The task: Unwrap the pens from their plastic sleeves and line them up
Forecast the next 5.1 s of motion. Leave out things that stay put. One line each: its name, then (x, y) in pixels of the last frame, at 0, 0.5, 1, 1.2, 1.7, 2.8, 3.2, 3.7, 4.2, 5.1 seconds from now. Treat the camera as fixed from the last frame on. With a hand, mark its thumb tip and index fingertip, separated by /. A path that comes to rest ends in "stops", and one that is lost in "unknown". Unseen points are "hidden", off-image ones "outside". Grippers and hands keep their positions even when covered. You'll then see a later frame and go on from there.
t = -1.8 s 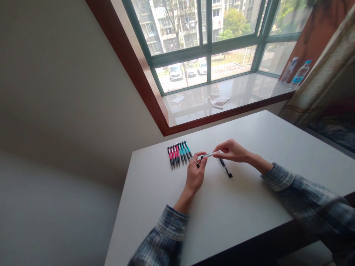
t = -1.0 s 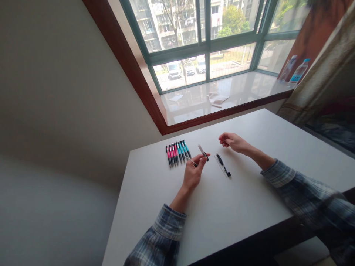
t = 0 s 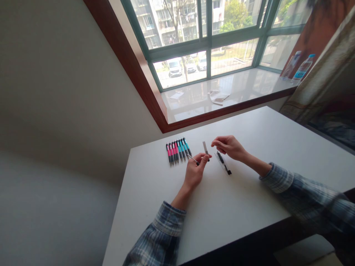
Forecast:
white pen with black trim: (206, 150) (210, 153) (212, 153) (211, 154) (212, 150) (210, 154) (211, 153) (210, 153) (209, 153) (213, 145)
thin ink refill: (192, 157) (196, 160) (198, 158) (198, 158) (199, 158) (217, 134) (217, 134) (210, 142) (209, 143) (205, 136)
black pen grip tip: (197, 163) (201, 166) (202, 166) (202, 166) hidden (201, 166) (202, 166) (201, 165) (201, 164) (198, 155)
left hand: (210, 155)/(212, 159) (213, 159)/(216, 163) (212, 159)/(216, 164) (213, 159)/(216, 163) (211, 157)/(213, 163) (211, 158)/(214, 161) (211, 159)/(215, 162) (211, 157)/(215, 161) (211, 158)/(214, 161) (202, 158)/(207, 155)
right hand: (212, 143)/(213, 149) (216, 136)/(213, 136) (212, 144)/(210, 144) (212, 146)/(208, 147) (205, 158)/(204, 156) (216, 135)/(215, 133) (216, 135)/(216, 133) (210, 147)/(209, 147) (209, 148)/(207, 150) (212, 143)/(209, 148)

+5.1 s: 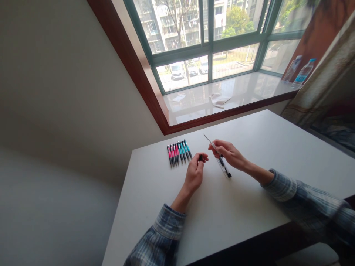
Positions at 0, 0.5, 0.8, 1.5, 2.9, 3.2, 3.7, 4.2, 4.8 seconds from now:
white pen with black trim: (215, 149) (217, 152) (214, 155) (209, 156) (206, 158) (205, 157) (201, 153) stops
thin ink refill: (207, 139) (210, 143) (205, 146) (197, 152) hidden hidden hidden hidden hidden
black pen grip tip: (200, 158) (203, 157) (198, 153) (186, 148) (198, 152) (197, 152) (190, 150) stops
left hand: (204, 160)/(209, 158) (208, 159)/(204, 157) (205, 156)/(202, 155) (188, 150)/(185, 146) (202, 155)/(200, 151) (201, 154)/(199, 151) (194, 152)/(191, 149) stops
right hand: (214, 146)/(211, 152) (208, 156)/(209, 157) (206, 160)/(207, 161) (208, 159)/(200, 155) (208, 157)/(207, 165) (207, 158)/(204, 160) (208, 156)/(208, 157) (207, 159)/(209, 152) (211, 149)/(214, 163)

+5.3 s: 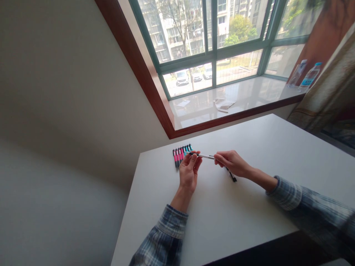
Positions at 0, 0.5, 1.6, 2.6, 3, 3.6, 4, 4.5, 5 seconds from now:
white pen with black trim: (206, 157) (207, 158) (205, 157) (203, 160) (205, 162) (214, 161) (222, 145) (212, 146) (199, 150)
black pen grip tip: (194, 154) (195, 154) (193, 154) (192, 154) (195, 155) (201, 157) (212, 151) (210, 154) (202, 157)
left hand: (197, 155)/(195, 153) (197, 155)/(196, 154) (196, 155)/(195, 154) (194, 154)/(194, 154) (198, 156)/(199, 156) (202, 157)/(204, 156) (204, 160)/(207, 150) (218, 166)/(211, 178) (231, 170)/(217, 182)
right hand: (215, 156)/(217, 166) (214, 156)/(216, 168) (213, 162)/(214, 166) (214, 164)/(206, 162) (215, 173)/(207, 170) (214, 170)/(208, 166) (226, 143)/(220, 143) (212, 141)/(212, 134) (196, 148)/(195, 140)

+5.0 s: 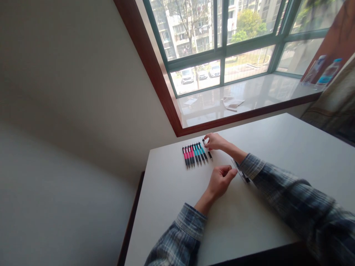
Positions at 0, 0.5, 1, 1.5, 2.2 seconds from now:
left hand: (239, 169)/(226, 179) (240, 169)/(228, 181) (236, 172)/(228, 181) (236, 171)/(233, 174) (235, 167)/(232, 162)
right hand: (205, 147)/(204, 140) (204, 149)/(202, 144) (220, 143)/(218, 143) (233, 156)/(229, 154) (230, 145)/(229, 147)

